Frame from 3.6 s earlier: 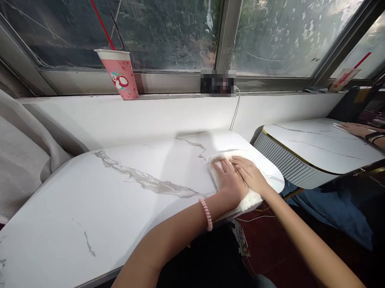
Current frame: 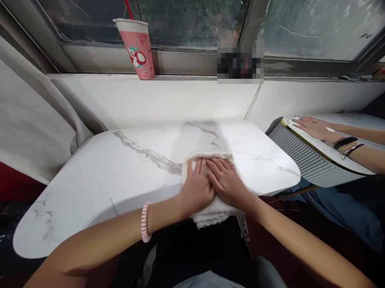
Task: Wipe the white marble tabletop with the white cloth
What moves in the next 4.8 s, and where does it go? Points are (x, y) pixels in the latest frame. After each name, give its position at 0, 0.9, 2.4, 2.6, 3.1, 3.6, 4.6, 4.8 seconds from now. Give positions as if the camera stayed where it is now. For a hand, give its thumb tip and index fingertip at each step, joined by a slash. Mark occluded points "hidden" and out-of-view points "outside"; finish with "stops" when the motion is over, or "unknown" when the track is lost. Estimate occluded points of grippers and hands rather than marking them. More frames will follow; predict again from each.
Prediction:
white cloth: (212, 188) (193, 134) (179, 192) (173, 188) (163, 148) (158, 136) (152, 162) (146, 187)
left hand: (212, 182)/(211, 164) (193, 128)/(193, 122) (181, 185)/(182, 168) (172, 183)/(175, 167) (163, 144)/(167, 136) (156, 131)/(161, 124) (148, 160)/(153, 147) (140, 184)/(146, 165)
right hand: (208, 172)/(202, 162) (190, 123)/(189, 124) (177, 178)/(173, 170) (169, 173)/(165, 167) (158, 137)/(158, 137) (154, 124)/(155, 126) (145, 156)/(146, 148) (136, 181)/(137, 167)

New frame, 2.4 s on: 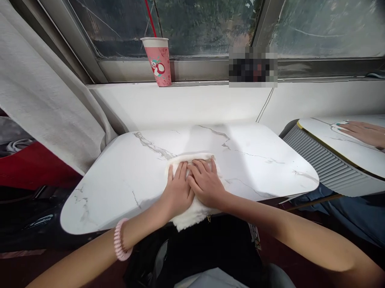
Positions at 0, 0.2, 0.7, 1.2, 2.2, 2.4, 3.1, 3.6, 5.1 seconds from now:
white cloth: (191, 189) (186, 185) (176, 148) (172, 137) (167, 160) (162, 183) (135, 166) (142, 142) (110, 193)
left hand: (193, 183)/(195, 167) (185, 180)/(188, 165) (177, 144)/(180, 137) (171, 132)/(175, 126) (164, 158)/(168, 147) (157, 179)/(162, 163) (134, 165)/(142, 152) (139, 139)/(145, 135) (106, 192)/(110, 170)
right hand: (190, 175)/(186, 168) (183, 171)/(179, 165) (173, 138)/(172, 138) (169, 126)/(169, 128) (162, 154)/(162, 148) (154, 176)/(155, 164) (127, 161)/(132, 151) (134, 136)/(137, 132) (96, 191)/(98, 178)

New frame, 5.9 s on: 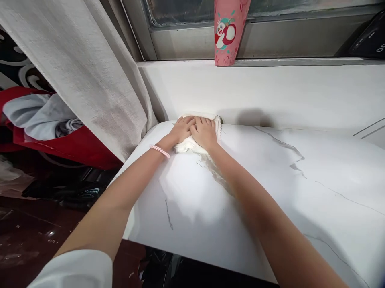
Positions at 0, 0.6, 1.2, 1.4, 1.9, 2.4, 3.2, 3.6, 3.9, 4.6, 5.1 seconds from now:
white cloth: (197, 135) (181, 224) (224, 155) (230, 139) (247, 146) (269, 213) (291, 164) (291, 146) (294, 146) (358, 225) outside
left hand: (195, 128)/(198, 122) (177, 211)/(184, 183) (220, 153)/(224, 140) (228, 135)/(232, 127) (244, 142)/(246, 133) (273, 209)/(269, 181) (295, 156)/(290, 142) (299, 139)/(292, 129) (304, 138)/(298, 130) (362, 212)/(341, 182) outside
right hand: (194, 125)/(193, 121) (173, 214)/(170, 190) (223, 148)/(217, 142) (231, 128)/(226, 127) (248, 136)/(240, 134) (272, 206)/(260, 185) (292, 152)/(281, 144) (292, 134)/(283, 128) (300, 134)/(291, 129) (372, 215)/(343, 190) outside/(384, 204)

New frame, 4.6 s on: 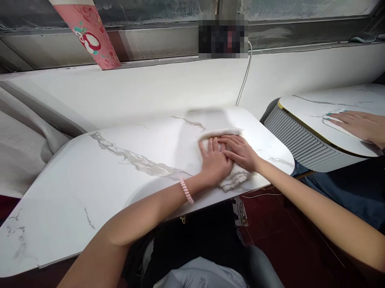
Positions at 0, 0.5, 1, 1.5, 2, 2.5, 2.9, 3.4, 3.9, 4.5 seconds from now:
white cloth: (226, 158) (244, 158) (228, 134) (223, 118) (226, 118) (249, 135) (266, 152) (256, 136) (240, 117) (237, 115)
left hand: (226, 150)/(220, 137) (248, 151)/(241, 138) (230, 125)/(228, 119) (225, 111)/(225, 107) (228, 113)/(226, 108) (251, 130)/(246, 123) (273, 145)/(266, 134) (258, 129)/(254, 122) (241, 111)/(239, 107) (238, 108)/(235, 104)
right hand: (223, 149)/(216, 141) (242, 147)/(235, 141) (226, 122)/(221, 120) (222, 108)/(217, 108) (226, 111)/(221, 109) (248, 127)/(240, 122) (268, 142)/(259, 136) (255, 127)/(247, 124) (240, 109)/(236, 106) (238, 106)/(234, 104)

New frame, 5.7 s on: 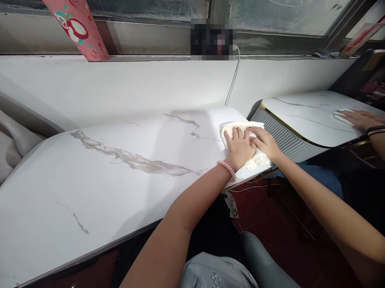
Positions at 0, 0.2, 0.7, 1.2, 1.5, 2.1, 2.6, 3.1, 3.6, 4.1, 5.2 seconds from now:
white cloth: (245, 150) (243, 151) (222, 142) (209, 127) (205, 120) (204, 118) (204, 126) (212, 147) (206, 180) (188, 151) (176, 123)
left hand: (252, 141)/(246, 131) (249, 142)/(245, 133) (225, 135)/(223, 131) (211, 118)/(209, 115) (208, 111)/(207, 109) (206, 109)/(204, 107) (206, 118)/(202, 114) (215, 139)/(209, 131) (211, 172)/(201, 157) (189, 143)/(185, 135) (175, 113)/(175, 110)
right hand: (251, 138)/(246, 132) (249, 140)/(244, 134) (225, 133)/(221, 130) (212, 118)/(208, 117) (209, 111)/(205, 110) (207, 109)/(202, 108) (206, 117)/(201, 115) (214, 136)/(208, 132) (206, 169)/(199, 158) (187, 139)/(183, 137) (175, 112)/(173, 111)

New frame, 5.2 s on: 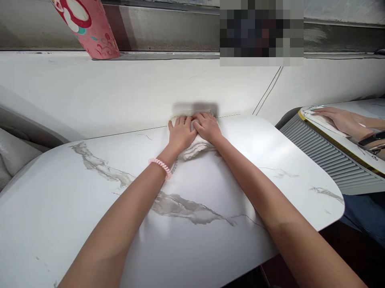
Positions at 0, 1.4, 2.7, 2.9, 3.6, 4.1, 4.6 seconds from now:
white cloth: (195, 136) (175, 261) (134, 160) (132, 154) (131, 144) (118, 169) outside
left hand: (195, 124)/(195, 120) (173, 244)/(173, 209) (133, 155)/(139, 142) (133, 147)/(137, 135) (129, 139)/(135, 129) (118, 165)/(125, 150) (77, 283)/(88, 236)
right hand: (195, 122)/(191, 121) (174, 243)/(170, 211) (129, 149)/(125, 141) (130, 141)/(125, 134) (128, 134)/(124, 128) (113, 160)/(109, 150) outside/(44, 262)

